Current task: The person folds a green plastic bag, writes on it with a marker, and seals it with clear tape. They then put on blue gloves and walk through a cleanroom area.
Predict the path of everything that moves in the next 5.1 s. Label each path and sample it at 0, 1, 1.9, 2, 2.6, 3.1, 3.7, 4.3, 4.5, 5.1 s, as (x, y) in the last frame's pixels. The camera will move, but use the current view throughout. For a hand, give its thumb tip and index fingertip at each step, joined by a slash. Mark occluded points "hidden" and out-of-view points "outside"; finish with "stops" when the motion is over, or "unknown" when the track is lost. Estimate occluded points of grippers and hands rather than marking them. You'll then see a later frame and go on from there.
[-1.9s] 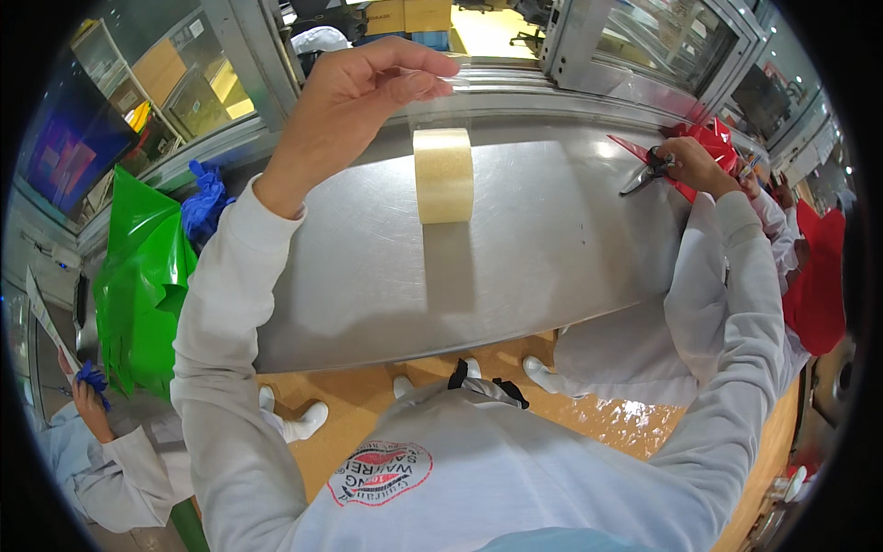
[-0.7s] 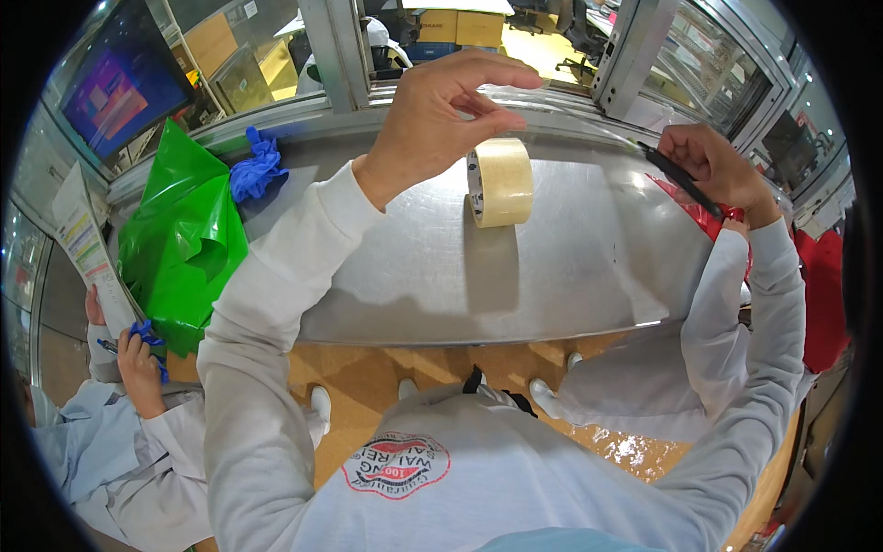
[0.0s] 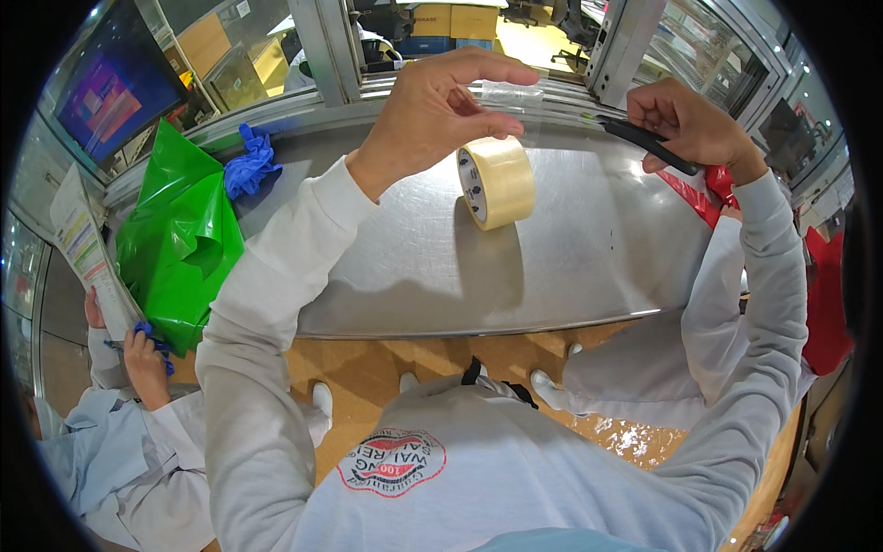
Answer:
roll of clear packing tape: (497, 182) (490, 173) (474, 217) (478, 195) (468, 200) (469, 200) (469, 198) (491, 178) stops
black and green scissors: (621, 131) (559, 158) (513, 217) (504, 208) (604, 215) (599, 201) (582, 194) (593, 199) (592, 207) (601, 199)
left hand: (519, 128)/(535, 79) (506, 95)/(517, 40) (458, 33)/outside (449, 21)/outside (514, 28)/outside (511, 19)/outside (531, 26)/outside (543, 9)/outside (538, 13)/outside (540, 15)/outside
right hand: (641, 174)/(650, 140) (499, 183)/(536, 172) (488, 258)/(526, 252) (501, 239)/(532, 233) (587, 261)/(612, 237) (605, 246)/(637, 220) (587, 235)/(629, 215) (591, 233)/(603, 225) (598, 252)/(605, 241) (626, 221)/(643, 203)

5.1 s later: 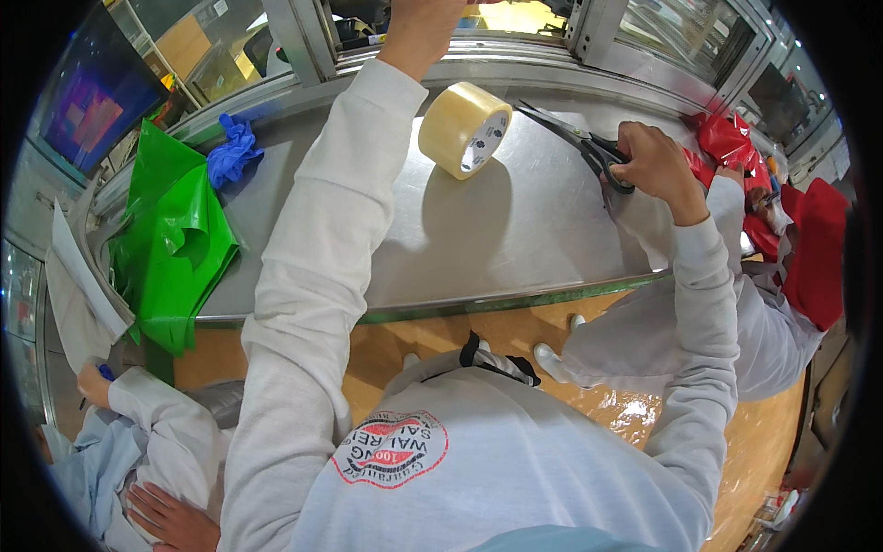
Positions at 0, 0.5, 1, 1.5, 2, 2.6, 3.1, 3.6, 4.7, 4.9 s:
roll of clear packing tape: (465, 130) (440, 125) (424, 133) (420, 138) (423, 154) (418, 159) (423, 152) (423, 150) (390, 163) (387, 162)
black and green scissors: (582, 142) (620, 155) stops
strip of clear tape: hidden hidden hidden (385, 26) (382, 48) (394, 85) (385, 86) (385, 101) (370, 107) (363, 102)
left hand: outside outside outside outside (354, 34)/(387, 38) (393, 54)/(414, 58) (382, 51)/(409, 63) (338, 92)/(397, 77) (338, 78)/(387, 89) (334, 77)/(379, 87)
right hand: (613, 167)/(631, 148) (460, 113)/(467, 76) (455, 76)/(460, 80) (445, 80)/(451, 80) (446, 97)/(445, 90) (426, 106)/(451, 99) (439, 114)/(456, 109) (435, 120)/(470, 121) (425, 117)/(424, 108) (419, 121)/(419, 114)

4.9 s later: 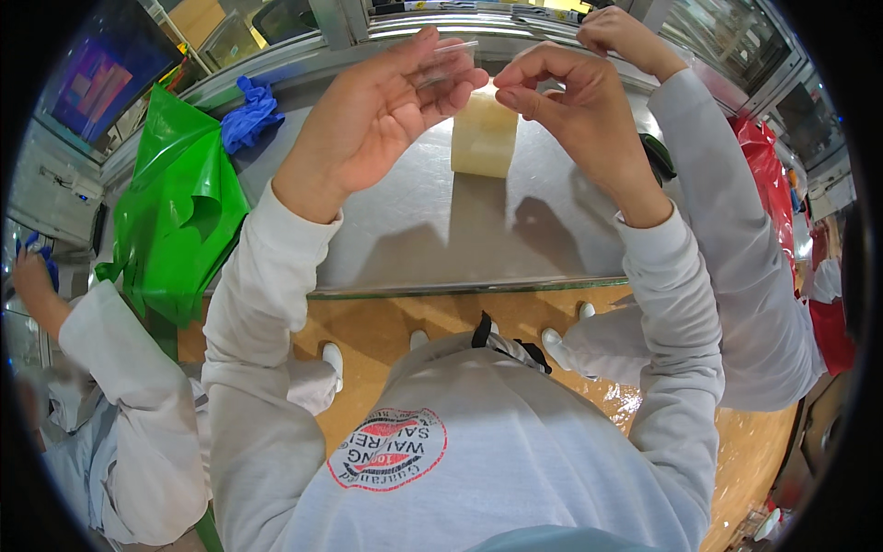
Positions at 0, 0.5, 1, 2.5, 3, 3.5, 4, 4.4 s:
roll of clear packing tape: (484, 132) (494, 130) (510, 140) (293, 515) hidden hidden hidden hidden
strip of clear tape: (444, 63) (443, 59) (463, 65) (190, 256) (129, 344) (101, 326) (107, 210) (129, 131)
left hand: (418, 29)/(460, 50) (411, 28)/(454, 41) (429, 33)/(471, 43) (146, 230)/(180, 206) (104, 312)/(121, 293) (97, 327)/(118, 296) (133, 337)/(108, 301) (139, 316)/(111, 281)
right hand: (503, 94)/(500, 87) (504, 94)/(509, 85) (518, 84)/(526, 75) (228, 260)/(205, 341) (132, 352)/(142, 378) (87, 337)/(75, 320) (121, 195)/(67, 145) (174, 181)/(129, 127)

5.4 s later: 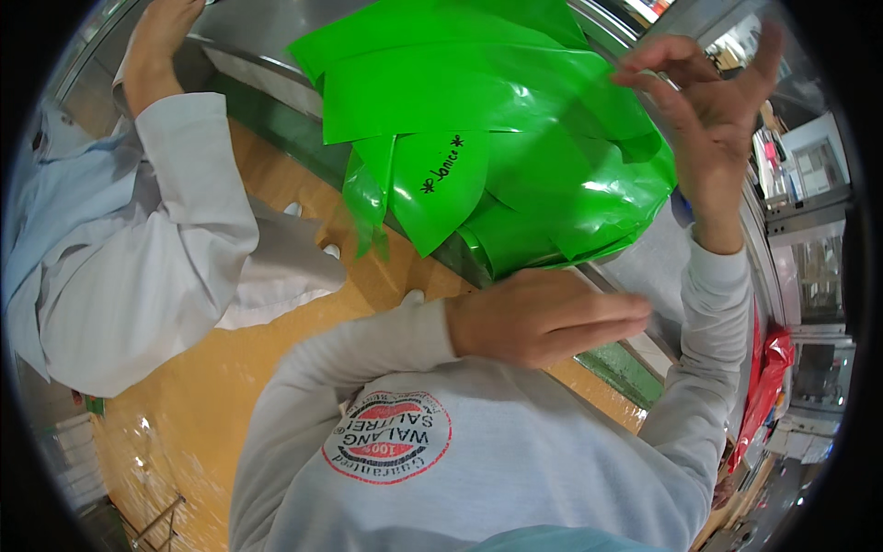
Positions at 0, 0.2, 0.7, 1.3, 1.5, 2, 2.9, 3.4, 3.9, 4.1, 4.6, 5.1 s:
green plastic bag: (497, 131) (497, 131) (485, 164) (471, 152) (440, 147) (430, 141) (454, 168) stops
strip of clear tape: (648, 94) (577, 87) (415, 175) (369, 195) (328, 157) (319, 127) (349, 229) (350, 215) (353, 205) (357, 202) (356, 205) (364, 196)
left hand: (597, 335)/(632, 316) (446, 278)/(446, 223) (392, 149)/(411, 77) (369, 67)/(353, 29) (348, 71)/(330, 39) (339, 59)/(319, 31) (373, 227)/(370, 201) (355, 218)/(368, 193) (352, 214)/(380, 186) (372, 220)/(380, 189) (387, 221)/(382, 192) (386, 224)/(383, 195)
right hand: (653, 93)/(745, 18) (543, 123)/(648, 1) (566, 185)/(517, 94) (474, 137)/(444, 138) (428, 127)/(407, 137) (425, 126)/(406, 134) (434, 243)/(408, 191) (438, 206)/(411, 178) (446, 201)/(421, 178) (438, 199)/(419, 177) (424, 206)/(409, 186) (427, 186)/(421, 171)

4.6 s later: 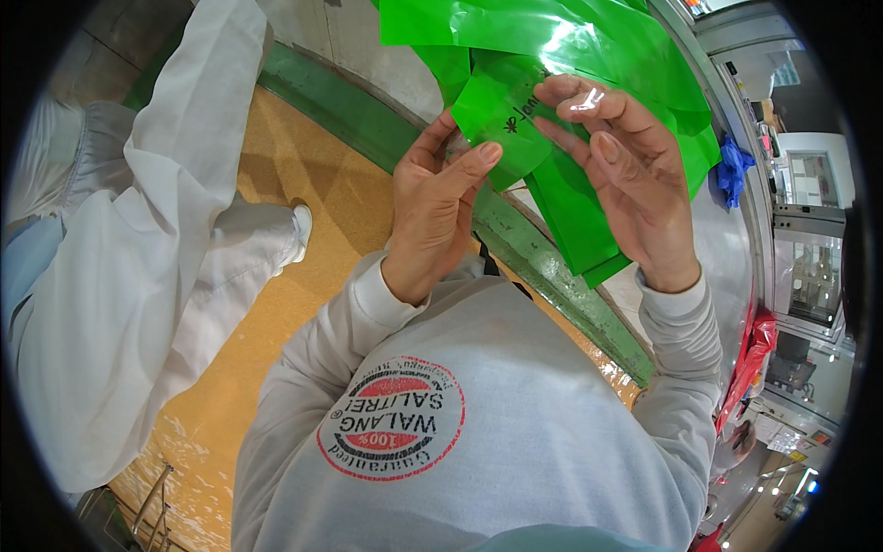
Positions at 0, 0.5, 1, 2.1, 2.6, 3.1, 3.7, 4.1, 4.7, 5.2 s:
strip of clear tape: (527, 116) (527, 110) (523, 110) (518, 121) (504, 116) stops
left hand: (493, 147)/(470, 111) (490, 151)/(471, 114) (487, 154)/(472, 116) (474, 161)/(469, 129) (480, 166)/(472, 133) (468, 159)/(459, 121) (470, 146)/(475, 115) (515, 129)/(498, 101) (436, 164)/(453, 158) (430, 212)/(435, 208)
right hand: (604, 142)/(571, 110) (597, 117)/(578, 96) (567, 96)/(573, 79) (570, 110)/(595, 73) (602, 62)/(594, 22) (527, 87)/outside (532, 49)/outside (531, 66)/outside (567, 53)/(594, 2) (540, 295)/(542, 244)

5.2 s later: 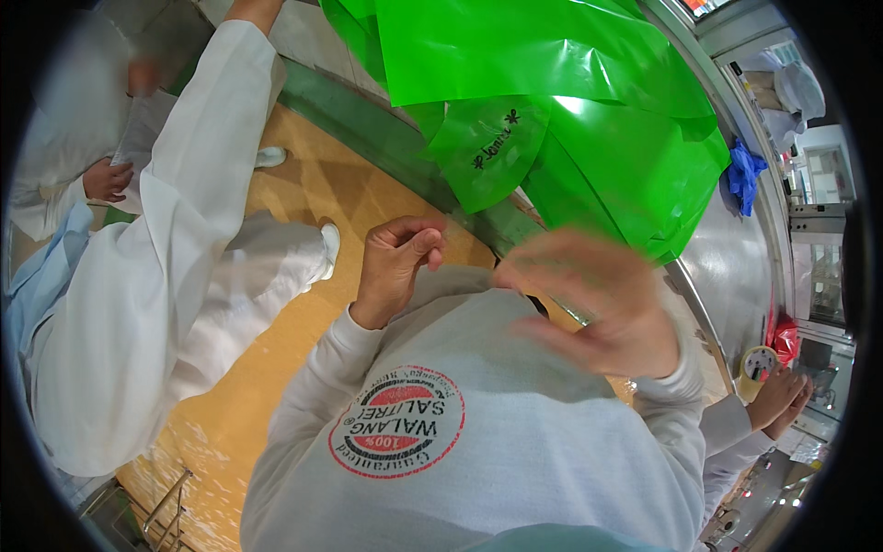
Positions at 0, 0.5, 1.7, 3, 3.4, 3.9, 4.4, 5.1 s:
green plastic bag: (545, 103) (545, 103) (545, 103) (568, 69) (592, 86) (653, 8) (751, 54) (689, 1)
strip of clear tape: (494, 141) (494, 141) (494, 141) (503, 148) (522, 148) outside hidden hidden
left hand: (433, 235)/(439, 230) (448, 226)/(471, 232) (478, 220)/(481, 207) (502, 227)/(508, 191) outside unknown
right hand: (524, 307)/(517, 261) (470, 258)/(469, 238) (488, 221)/(494, 207) (631, 244)/(612, 223) (642, 279)/(626, 259) unknown

